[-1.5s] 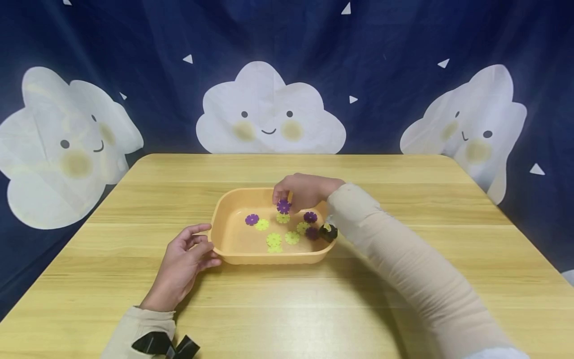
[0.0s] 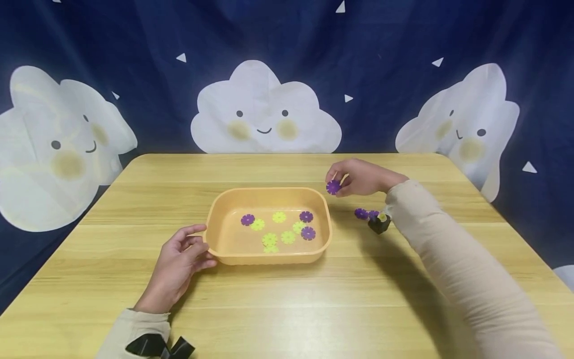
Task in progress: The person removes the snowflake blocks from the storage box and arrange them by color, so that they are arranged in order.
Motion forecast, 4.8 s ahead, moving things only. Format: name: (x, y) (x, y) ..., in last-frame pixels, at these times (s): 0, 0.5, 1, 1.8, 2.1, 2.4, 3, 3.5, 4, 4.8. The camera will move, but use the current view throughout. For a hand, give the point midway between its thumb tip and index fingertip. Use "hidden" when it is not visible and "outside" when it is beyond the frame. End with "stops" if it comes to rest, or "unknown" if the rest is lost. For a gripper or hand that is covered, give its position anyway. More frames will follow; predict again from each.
purple snowflake block: (333, 187) (347, 189) (360, 196) (380, 207) (387, 210) (388, 212) (388, 216) (380, 214) stops
right hand: (331, 191) (347, 192) (360, 199) (379, 209) (385, 213) (387, 215) (386, 221) (380, 217) (377, 215) (359, 207)

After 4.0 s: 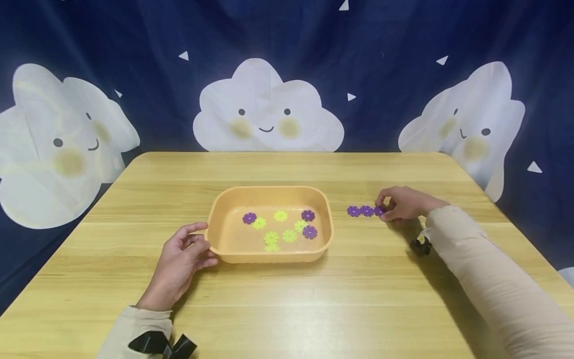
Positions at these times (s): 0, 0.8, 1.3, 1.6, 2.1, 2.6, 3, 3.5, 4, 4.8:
right hand: (380, 214) (361, 206) (343, 195) (333, 187) (313, 178) (297, 178) (282, 186) (270, 203) (252, 214) (244, 225)

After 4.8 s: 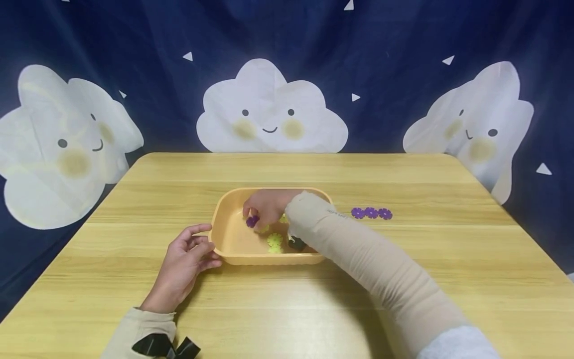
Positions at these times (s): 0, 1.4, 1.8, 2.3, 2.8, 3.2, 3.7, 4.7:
purple snowflake block: (253, 220) (265, 211) (273, 206) (282, 201) (295, 193) (306, 189) (324, 187) (348, 190)
right hand: (247, 226) (260, 216) (268, 211) (278, 205) (291, 196) (302, 191) (320, 189) (345, 191)

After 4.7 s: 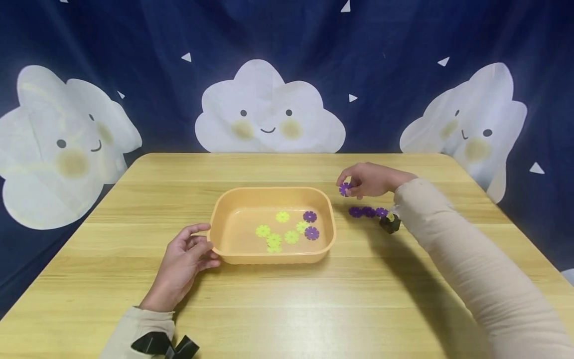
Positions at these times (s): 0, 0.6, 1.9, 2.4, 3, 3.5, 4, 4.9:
purple snowflake block: (345, 189) (361, 194) (394, 207) (396, 211) stops
right hand: (343, 190) (359, 196) (391, 209) (395, 213) (398, 215) (389, 208) (366, 205) (332, 201)

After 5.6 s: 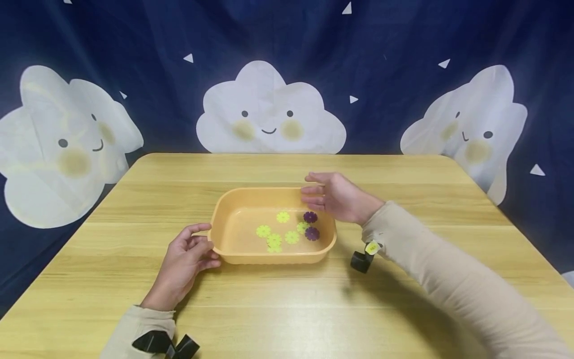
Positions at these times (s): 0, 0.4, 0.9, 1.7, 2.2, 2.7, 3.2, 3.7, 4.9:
purple snowflake block: (310, 216) (307, 217) (291, 220) (275, 226) (273, 228) (273, 227) (250, 230) (251, 230) (252, 222)
right hand: (307, 177) (295, 184) (277, 189) (255, 205) (253, 222) (265, 220) (257, 227) (252, 228) (250, 225)

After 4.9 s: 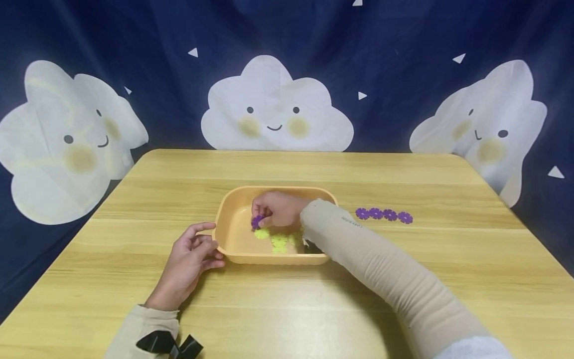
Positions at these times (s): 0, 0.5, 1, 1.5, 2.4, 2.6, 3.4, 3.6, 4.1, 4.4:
purple snowflake block: (257, 221) (254, 218) (251, 212) (250, 198) (268, 178) (275, 178) (301, 169) (312, 168) (340, 176) (360, 180)
right hand: (255, 225) (250, 220) (248, 213) (250, 198) (266, 178) (274, 177) (300, 167) (310, 167) (340, 176) (360, 180)

